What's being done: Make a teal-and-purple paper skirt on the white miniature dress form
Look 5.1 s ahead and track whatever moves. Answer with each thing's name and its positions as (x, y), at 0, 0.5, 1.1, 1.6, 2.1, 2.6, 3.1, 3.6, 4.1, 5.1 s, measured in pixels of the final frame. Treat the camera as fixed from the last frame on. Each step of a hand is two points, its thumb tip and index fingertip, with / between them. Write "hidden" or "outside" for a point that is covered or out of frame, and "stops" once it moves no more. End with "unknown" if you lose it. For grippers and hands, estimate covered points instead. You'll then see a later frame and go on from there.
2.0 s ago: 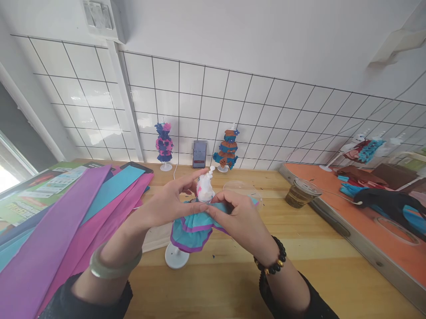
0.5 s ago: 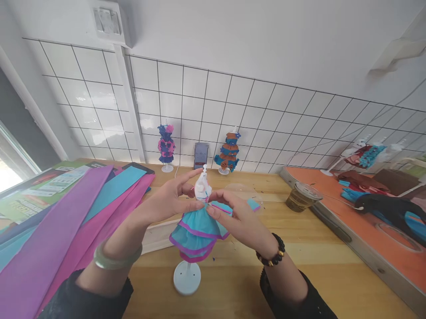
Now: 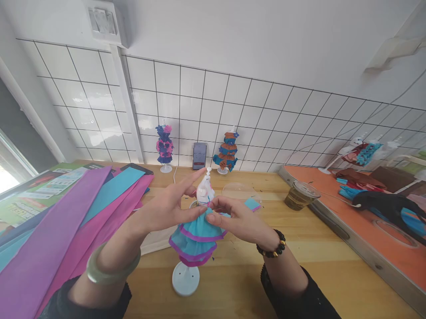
white miniature dress form with tiered skirt: (198, 230) (198, 229) (198, 229) (197, 230) (197, 230) (198, 231) (195, 223) (193, 220) (192, 220) (198, 228)
teal paper strip with purple trim: (209, 224) (212, 225) (212, 222) (212, 224) (213, 224) (213, 224) (209, 206) (202, 200) (199, 201) (210, 216)
left hand: (203, 209)/(205, 169) (205, 205)/(207, 172) (203, 204)/(209, 171) (205, 203)/(211, 173) (203, 207)/(210, 176) (209, 202)/(209, 171) (203, 190)/(192, 163) (200, 185)/(192, 162) (200, 187)/(193, 164) (207, 204)/(205, 168)
right hand: (207, 216)/(208, 215) (209, 213)/(214, 219) (212, 209)/(217, 216) (213, 209)/(208, 216) (210, 207)/(208, 213) (212, 207)/(212, 213) (208, 207)/(211, 196) (204, 211)/(197, 215) (203, 220)/(191, 218) (211, 207)/(214, 206)

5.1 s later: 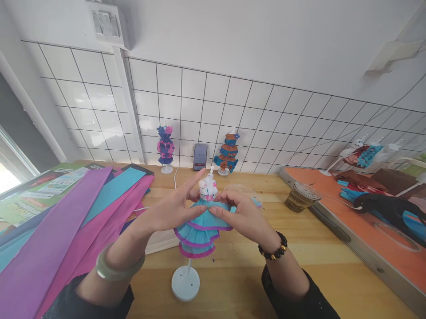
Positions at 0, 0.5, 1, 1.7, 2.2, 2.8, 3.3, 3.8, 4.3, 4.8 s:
teal paper strip with purple trim: (210, 217) (214, 224) (215, 226) (215, 224) (212, 221) (202, 203) (201, 203) (209, 212) (208, 222) (207, 226)
left hand: (208, 206)/(206, 170) (206, 203)/(206, 170) (208, 205)/(208, 170) (206, 205)/(208, 172) (209, 200)/(205, 172) (203, 187)/(195, 167) (202, 188)/(197, 168) (202, 194)/(203, 168) (209, 205)/(219, 185) (208, 208)/(214, 178)
right hand: (212, 208)/(215, 208) (213, 210)/(211, 218) (212, 206)/(211, 216) (210, 206)/(213, 215) (210, 207)/(218, 215) (215, 213)/(203, 210) (211, 212)/(205, 218) (219, 201)/(214, 198) (213, 205)/(210, 198) (210, 207)/(212, 203)

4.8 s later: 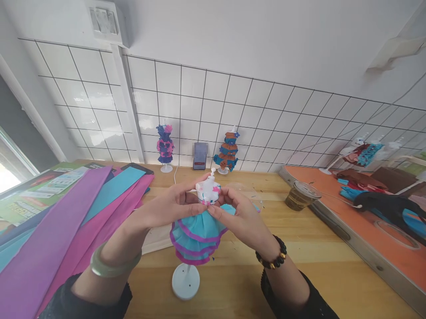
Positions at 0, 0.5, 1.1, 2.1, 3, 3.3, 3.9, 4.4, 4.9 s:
white miniature dress form with tiered skirt: (198, 231) (198, 230) (199, 221) (200, 222) stops
teal paper strip with purple trim: (206, 225) (208, 222) (214, 220) (218, 221) (213, 225) (214, 226) (215, 226) (215, 226) (214, 222)
left hand: (207, 207)/(213, 177) (207, 206)/(212, 170) (206, 203)/(206, 165) (207, 210)/(209, 166) (208, 209)/(213, 169) (207, 212)/(212, 168) (208, 209)/(211, 167) (207, 212)/(212, 169) (213, 205)/(215, 171)
right hand: (210, 206)/(212, 202) (212, 204)/(210, 198) (216, 207)/(219, 216) (226, 221)/(227, 224) (216, 214)/(214, 225) (216, 211)/(217, 227) (217, 212)/(210, 219) (214, 209)/(217, 216) (216, 207)/(222, 215)

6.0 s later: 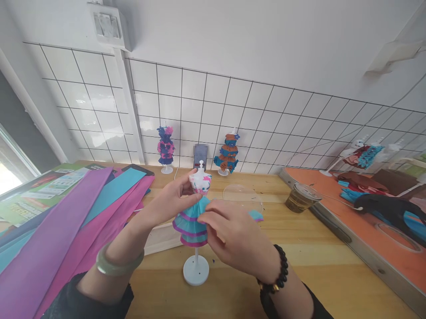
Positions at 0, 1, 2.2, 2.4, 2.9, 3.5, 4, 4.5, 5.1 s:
white miniature dress form with tiered skirt: (197, 220) (204, 228) (205, 230) (206, 230) (205, 230) (205, 231) (206, 232) (199, 230) (192, 225)
teal paper strip with purple trim: (202, 208) (223, 228) (222, 228) (222, 227) (222, 228) (221, 226) (222, 226) (205, 210) (201, 206)
left hand: (205, 195)/(210, 185) (209, 204)/(216, 185) (213, 206)/(218, 186) (214, 206)/(217, 187) (213, 210)/(218, 187) (216, 212)/(218, 187) (217, 206)/(215, 187) (212, 196)/(209, 181) (203, 189)/(203, 180)
right hand: (213, 223)/(204, 227) (217, 212)/(226, 220) (221, 209)/(221, 215) (221, 208)/(222, 216) (222, 215)/(216, 224) (220, 210)/(219, 218) (222, 210)/(229, 218) (214, 212)/(207, 209) (207, 220)/(200, 228)

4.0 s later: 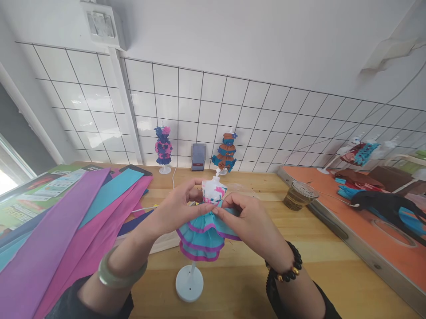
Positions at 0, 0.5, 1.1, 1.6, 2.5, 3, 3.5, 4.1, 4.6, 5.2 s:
white miniature dress form with tiered skirt: (202, 231) (196, 230) (189, 225) (193, 227) (197, 226) (196, 224) (194, 223) (193, 225) (194, 225) (190, 220)
teal paper strip with purple trim: (218, 225) (201, 209) (198, 206) (211, 221) (207, 221) (213, 220) (209, 222) (210, 224) (210, 224) (201, 201)
left hand: (214, 205)/(212, 186) (208, 196)/(205, 181) (199, 189)/(200, 180) (204, 201)/(210, 186) (206, 203)/(214, 181) (205, 205)/(208, 178) (202, 205)/(209, 182) (203, 207)/(210, 185) (205, 205)/(210, 185) (202, 187)/(198, 176)
right hand: (219, 209)/(225, 217) (210, 211)/(203, 209) (204, 220)/(197, 228) (211, 204)/(211, 206) (209, 209)/(212, 217) (213, 209)/(215, 216) (210, 214)/(212, 225) (210, 210)/(207, 220) (208, 208)/(206, 216) (210, 214)/(201, 205)

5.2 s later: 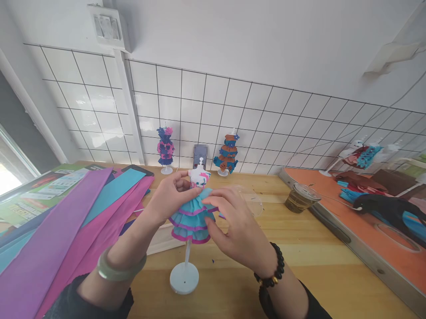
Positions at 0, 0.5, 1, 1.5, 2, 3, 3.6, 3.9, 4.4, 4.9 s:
white miniature dress form with tiered skirt: (192, 221) (192, 223) (198, 224) (201, 230) (201, 229) (198, 218) (203, 224) (203, 225) (200, 222) (197, 221)
teal paper strip with purple trim: (203, 202) (209, 201) (214, 210) (214, 220) (213, 221) (221, 226) (218, 220) (216, 223) (215, 210) (209, 201)
left hand: (205, 187)/(201, 177) (205, 189)/(200, 177) (207, 197)/(198, 170) (209, 204)/(206, 171) (205, 206)/(210, 169) (207, 201)/(202, 166) (210, 201)/(205, 167) (214, 204)/(206, 168) (211, 196)/(201, 167) (207, 188)/(195, 169)
right hand: (212, 215)/(204, 206) (202, 218)/(197, 226) (224, 201)/(219, 197) (217, 210)/(222, 215) (212, 209)/(211, 215) (213, 209)/(212, 218) (217, 204)/(215, 212) (216, 206)/(214, 212) (216, 210)/(217, 205) (208, 216)/(201, 221)

